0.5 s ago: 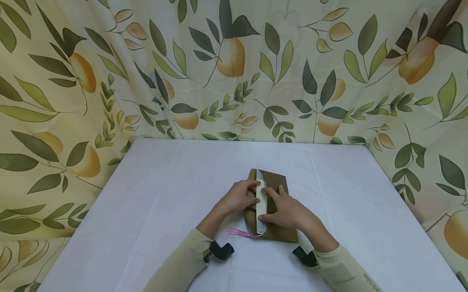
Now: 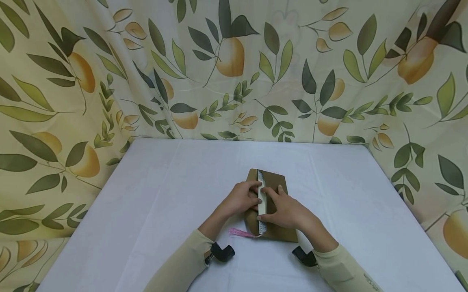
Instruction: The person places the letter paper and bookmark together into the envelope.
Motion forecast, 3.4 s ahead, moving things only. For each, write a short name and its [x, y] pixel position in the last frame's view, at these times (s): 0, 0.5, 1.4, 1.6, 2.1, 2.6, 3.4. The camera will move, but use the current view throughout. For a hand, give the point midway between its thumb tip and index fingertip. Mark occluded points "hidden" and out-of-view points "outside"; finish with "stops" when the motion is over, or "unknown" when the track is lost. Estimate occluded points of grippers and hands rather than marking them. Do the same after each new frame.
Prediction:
left hand: [270, 192] [272, 193] [272, 192] [271, 192] [265, 189] [262, 193] [259, 192]

